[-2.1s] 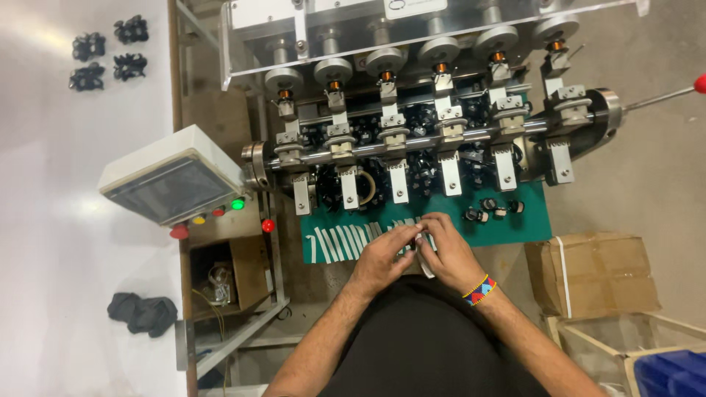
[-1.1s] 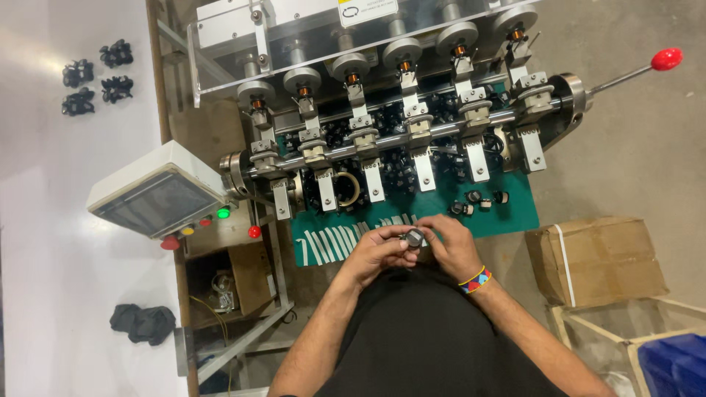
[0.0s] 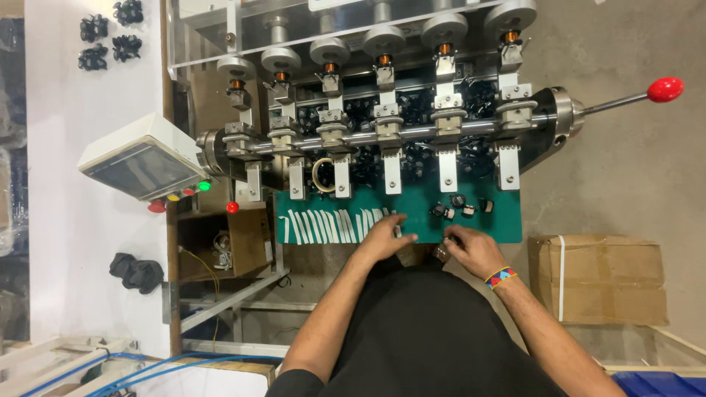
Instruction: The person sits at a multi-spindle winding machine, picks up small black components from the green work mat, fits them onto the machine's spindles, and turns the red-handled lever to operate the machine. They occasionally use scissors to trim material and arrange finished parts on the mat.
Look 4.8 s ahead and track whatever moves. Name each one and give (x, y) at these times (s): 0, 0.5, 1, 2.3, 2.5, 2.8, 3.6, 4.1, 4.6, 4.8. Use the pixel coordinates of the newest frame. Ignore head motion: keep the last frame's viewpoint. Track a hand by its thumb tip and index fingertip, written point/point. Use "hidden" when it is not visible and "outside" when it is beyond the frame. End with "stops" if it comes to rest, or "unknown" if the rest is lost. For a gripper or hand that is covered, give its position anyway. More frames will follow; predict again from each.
black coil bobbin with tape: (450, 239) hidden hidden (425, 212) (431, 217) (432, 235) (440, 219) hidden hidden hidden
black plastic bobbin: hidden hidden hidden hidden hidden hidden hidden (482, 211) (509, 199) (508, 197)
left hand: (417, 235)/(407, 211) (418, 188)/(410, 157) (423, 192)/(419, 163) (389, 196)/(409, 194) (395, 193)/(401, 183) (391, 176)/(399, 172) (433, 217)/(438, 223) (458, 228)/(468, 225) (439, 233)/(436, 215) (429, 233)/(429, 211)
right hand: (446, 240)/(446, 233) (455, 250)/(463, 236) (449, 292)/(452, 288) (413, 200)/(422, 193) (430, 206)/(436, 200) (422, 233)/(426, 223) (445, 213)/(431, 211) (474, 214)/(471, 205) (499, 197)/(491, 194) (504, 195)/(494, 192)

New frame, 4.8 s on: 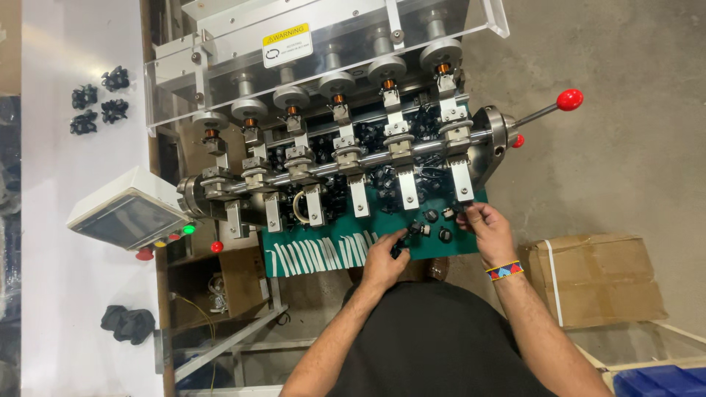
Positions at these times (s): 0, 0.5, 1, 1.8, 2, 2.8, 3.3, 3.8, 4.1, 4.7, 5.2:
black plastic bobbin: hidden (422, 242) (413, 233) hidden hidden hidden (423, 214) stops
black plastic bobbin: hidden hidden hidden (374, 244) (379, 245) (377, 221) stops
black plastic bobbin: hidden hidden hidden hidden hidden (355, 247) (352, 227) (362, 225) stops
black plastic bobbin: hidden hidden hidden hidden hidden hidden hidden (322, 255) (318, 237) stops
black plastic bobbin: hidden hidden hidden hidden hidden hidden hidden (318, 280) (306, 267) (300, 255) (285, 239)
left hand: (407, 250)/(404, 229) (424, 260)/(423, 226) (415, 251)/(409, 230) (384, 248)/(381, 229) (384, 252)/(380, 229) (349, 254)/(348, 236) (323, 259)/(333, 255) (313, 249)/(324, 242) (291, 247)/(302, 247) (287, 262)/(282, 245) (271, 260)/(277, 255)
right hand: (470, 206)/(462, 205) (428, 245)/(419, 237) (420, 238)/(416, 236) (416, 222)/(406, 224) (391, 244)/(390, 237) (372, 236)/(365, 239) (348, 232)/(351, 227) (321, 263)/(323, 250) (320, 238)/(318, 235) (300, 256)/(300, 251) (272, 239)/(272, 240)

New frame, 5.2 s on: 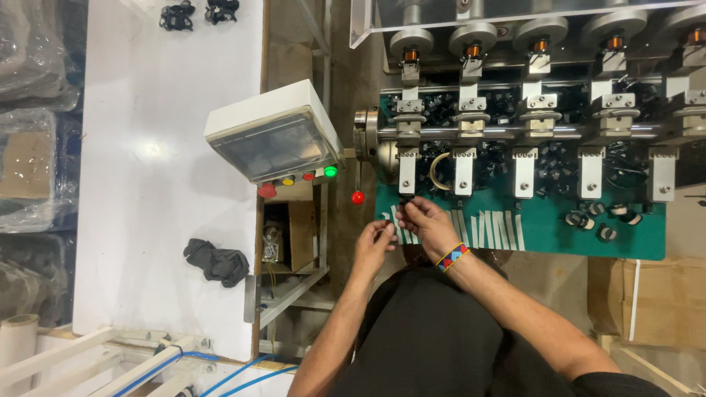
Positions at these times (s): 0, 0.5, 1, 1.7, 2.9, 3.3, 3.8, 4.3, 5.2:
dark gray cloth: (216, 262) (216, 262) (216, 262) (216, 262) (216, 262) (216, 262) (216, 262) (216, 262) (432, 261)
bunch of taped black coils: (601, 218) (601, 218) (601, 216) (594, 223) (580, 213) (508, 239) (351, 385) outside hidden
left hand: (392, 224)/(393, 219) (401, 242)/(400, 244) (375, 286)/(366, 308) (435, 314)/(429, 326) (441, 315)/(434, 321) (429, 317)/(423, 318) (382, 343)/(378, 341) (347, 310)/(333, 306) (454, 306)/(419, 255)
right hand: (409, 201)/(404, 201) (423, 223)/(426, 208) (565, 212)/(603, 191) (574, 230)/(579, 200) (567, 224)/(560, 204) (497, 243)/(489, 233) (370, 390)/(349, 390) outside (430, 232)/(415, 232)

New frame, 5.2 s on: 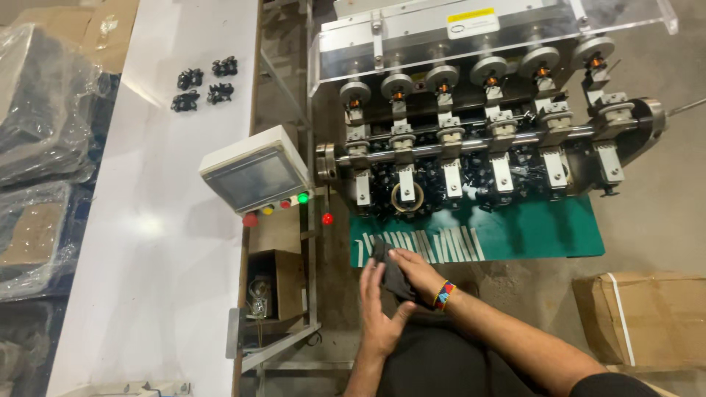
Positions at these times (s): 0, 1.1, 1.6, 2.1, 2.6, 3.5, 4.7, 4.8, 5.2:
dark gray cloth: (394, 276) (498, 228) (469, 244) (466, 249) (457, 249) (467, 238) (561, 220) (533, 227) (596, 218)
left hand: (410, 304)/(377, 265) (503, 236)/(495, 227) (464, 226)/(453, 219) (448, 223)/(454, 232) (447, 226)/(451, 226) (454, 221)/(477, 224) (387, 324)/(387, 340) (386, 328)/(386, 341) (398, 305)/(391, 311)
right hand: (390, 252)/(379, 255) (512, 213)/(489, 218) (483, 232)/(463, 234) (466, 236)/(441, 239) (454, 241)/(446, 240) (459, 240)/(467, 218) (544, 215)/(552, 205) (525, 220)/(531, 213) (574, 211)/(582, 200)

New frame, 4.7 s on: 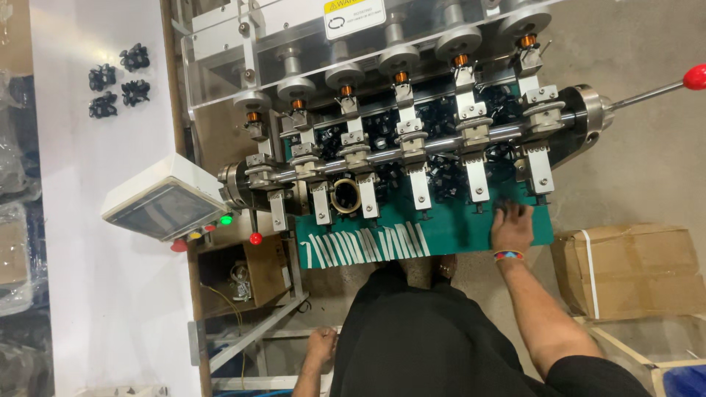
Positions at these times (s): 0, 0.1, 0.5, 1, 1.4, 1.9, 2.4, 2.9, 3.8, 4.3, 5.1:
dark gray cloth: (507, 210) (482, 215) (544, 205) (433, 253) (362, 270) (248, 314) (165, 338) stops
masking tape roll: (345, 196) (345, 196) (345, 196) (345, 196) (345, 196) (345, 196) (345, 196) (435, 270) (473, 270) (458, 281) (455, 274)
white tape strip: hidden hidden hidden hidden hidden hidden hidden hidden (481, 242) (467, 235) (467, 235)
left hand: (343, 316)/(344, 330) (343, 319)/(344, 330) (351, 299)/(347, 303) (369, 273)/(367, 267) (363, 269)/(351, 259) (237, 302)/(237, 309) (227, 284)/(220, 282) (430, 266)/(421, 256) (459, 228)/(454, 220) (457, 276)/(448, 257) (448, 262)/(437, 240)
right hand: (492, 202)/(501, 190) (474, 206)/(481, 198) (525, 196)/(534, 183) (425, 231)/(425, 223) (370, 248)/(347, 268) (320, 301)/(313, 276) (348, 217)/(345, 207) (429, 275)/(433, 268) (467, 252)/(460, 268) (445, 279)/(446, 277) (438, 268)/(442, 266)

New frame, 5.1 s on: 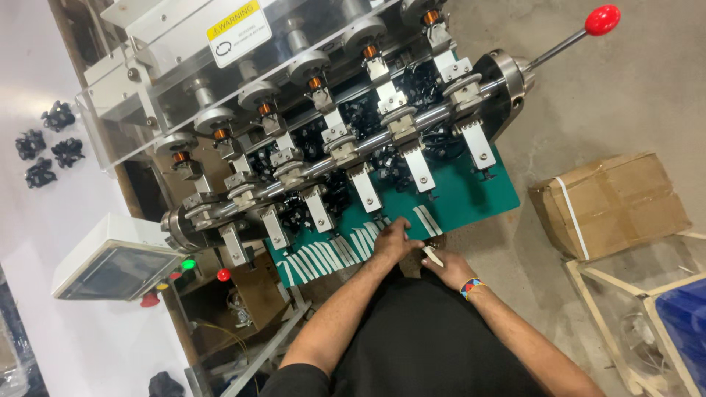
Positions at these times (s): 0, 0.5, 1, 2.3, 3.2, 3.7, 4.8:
masking tape roll: (432, 256) (436, 255) (426, 264) (428, 255) (435, 225) (436, 227) (433, 233)
left hand: (425, 245)/(409, 225) (416, 211)/(407, 202) (423, 262)/(413, 252) (426, 261)/(425, 239) (433, 244)/(424, 237) (434, 247)/(426, 239) (425, 250)/(420, 244)
right hand: (415, 254)/(420, 251) (426, 234)/(419, 253) (408, 267)/(407, 260) (420, 266)/(419, 246) (430, 242)/(425, 225) (432, 246)/(425, 228) (430, 250)/(421, 229)

